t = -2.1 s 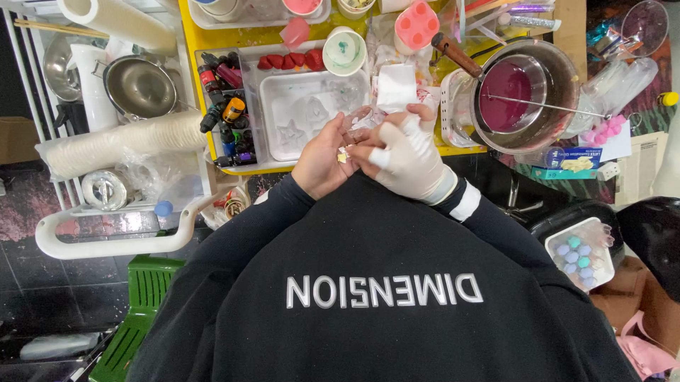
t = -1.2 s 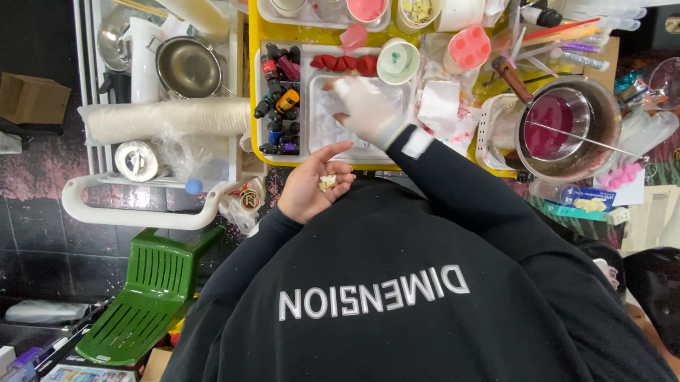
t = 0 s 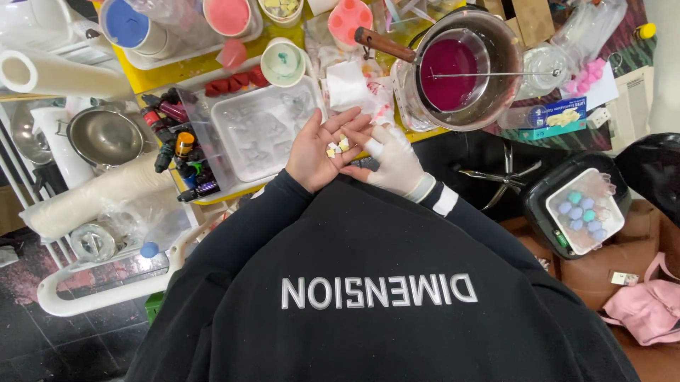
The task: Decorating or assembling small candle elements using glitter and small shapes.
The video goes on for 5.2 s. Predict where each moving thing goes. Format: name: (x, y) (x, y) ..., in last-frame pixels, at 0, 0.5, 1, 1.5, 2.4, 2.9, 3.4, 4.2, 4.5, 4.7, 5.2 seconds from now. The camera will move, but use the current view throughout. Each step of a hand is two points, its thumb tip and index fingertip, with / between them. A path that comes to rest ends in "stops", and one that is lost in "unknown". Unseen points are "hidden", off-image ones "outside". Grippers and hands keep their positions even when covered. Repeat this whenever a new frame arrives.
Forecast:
right hand: (346, 173)/(345, 132) (337, 158)/(338, 146) (335, 155)/(332, 134) (334, 163)/(333, 148) (330, 166)/(341, 148) (333, 159)/(344, 150) (344, 161)/(354, 149) (341, 159)/(346, 150) (338, 168)/(342, 153) (335, 163)/(338, 152) (337, 161)/(345, 150)

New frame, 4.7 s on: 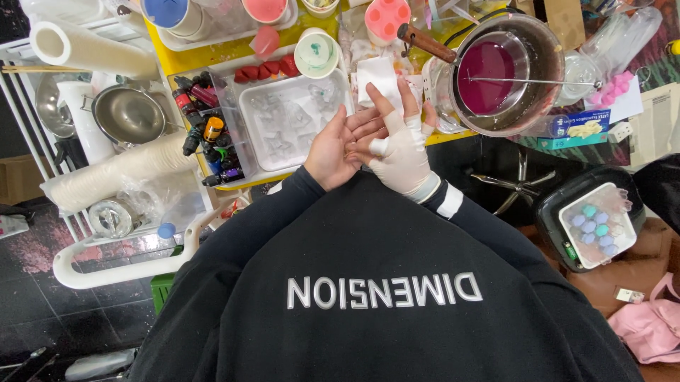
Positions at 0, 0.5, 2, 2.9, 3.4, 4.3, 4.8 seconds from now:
small yellow and white wax shapes: hidden hidden (383, 139) (388, 120) stops
left hand: (339, 105)/(380, 110) (337, 103)/(380, 106) (303, 97)/(343, 91) (288, 115)/(323, 113) (284, 122)/(307, 118) (329, 126)/(344, 125) (369, 61)/(370, 46)
right hand: (352, 159)/(355, 148) (354, 157)/(362, 147) (383, 137)/(384, 136) (392, 127)/(383, 122) (391, 123)/(389, 113) (448, 153)/(444, 134) (485, 21)/outside

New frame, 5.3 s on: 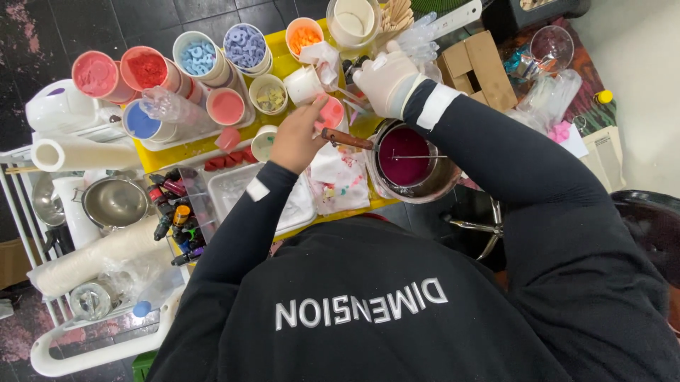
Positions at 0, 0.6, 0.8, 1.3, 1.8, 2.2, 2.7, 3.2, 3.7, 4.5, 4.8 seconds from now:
bunch of colorful craft tools and brushes: (358, 98) (353, 80) (359, 76) (356, 83) (297, 78) (253, 151) (250, 176) (254, 175) (242, 175) stops
left hand: (328, 137)/(326, 98) (359, 105)/(358, 76) (367, 110)/(360, 82) (364, 93)/(362, 86) (292, 72)/(308, 76) (255, 142)/(263, 141) (257, 163)/(266, 163) (264, 165)/(271, 164) (249, 165)/(258, 164) stops
right hand: (377, 100)/(369, 81) (374, 90)/(370, 77) (367, 84)/(362, 67) (386, 74)/(374, 59) (378, 98)/(366, 89) (375, 107)/(363, 103) (372, 127)/(365, 110) (361, 135)/(360, 109) (361, 130)/(360, 113) (363, 131)/(363, 117) (370, 125)/(365, 112)

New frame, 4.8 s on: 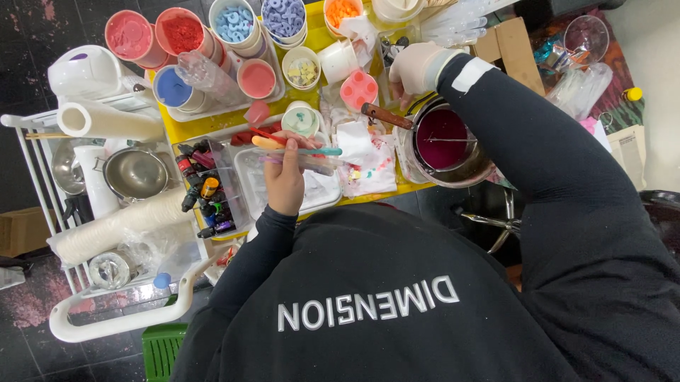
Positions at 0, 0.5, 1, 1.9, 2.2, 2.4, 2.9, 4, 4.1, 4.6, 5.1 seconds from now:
bunch of colorful craft tools and brushes: (295, 151) (298, 151) (296, 151) (245, 147) (251, 149) (257, 150) (269, 149) stops
left hand: (292, 141)/(300, 142) (296, 142)/(302, 141) (292, 142)/(299, 140) (229, 135)/(238, 132) (236, 136)/(246, 136) (246, 137)/(253, 135) (260, 137)/(265, 136) (261, 139)/(267, 136) (261, 137)/(267, 133) (265, 136)/(272, 132) (267, 136)/(274, 132)
right hand: (407, 110)/(402, 97) (405, 97)/(400, 93) (405, 52)/(408, 43) (362, 169)/(359, 167) (383, 170)/(373, 168) (418, 130)/(417, 120) (407, 86)/(397, 80) (386, 109)/(393, 91) (386, 111)/(394, 90) (383, 105)/(396, 92) (383, 104)/(391, 88)

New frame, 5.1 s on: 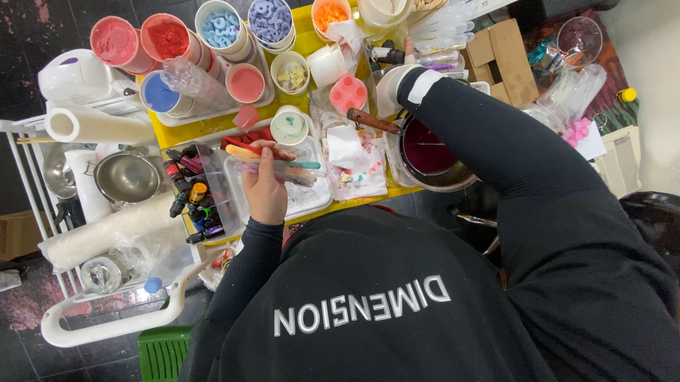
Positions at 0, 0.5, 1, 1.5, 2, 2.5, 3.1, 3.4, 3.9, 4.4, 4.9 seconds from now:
right hand: (380, 114)/(388, 97) (380, 115)/(390, 102) (388, 115)/(397, 99) (402, 95)/(391, 99) (410, 65)/(395, 69) (361, 181)/(354, 178) (415, 113)/(410, 100) (399, 94)/(386, 84) (380, 112)/(391, 101) (368, 107)/(382, 95) (377, 102)/(383, 92)

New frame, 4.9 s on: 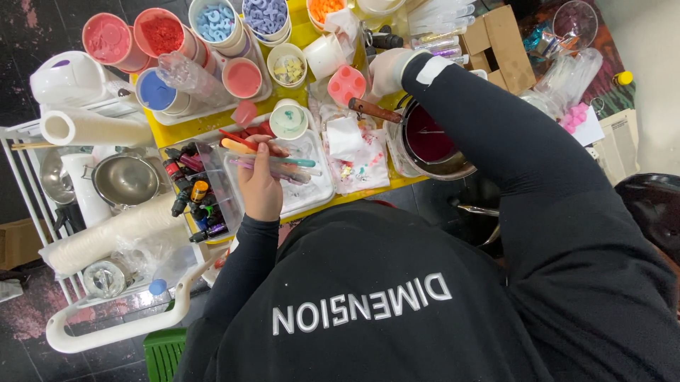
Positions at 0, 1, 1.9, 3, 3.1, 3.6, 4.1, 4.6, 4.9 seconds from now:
right hand: (374, 95)/(379, 86) (382, 127)/(393, 122) (387, 86)/(397, 70) (377, 95)/(382, 89) (378, 96)/(380, 87) (371, 97)/(375, 85) (381, 101)/(384, 80) (380, 77)/(388, 70) (357, 178)/(360, 172)

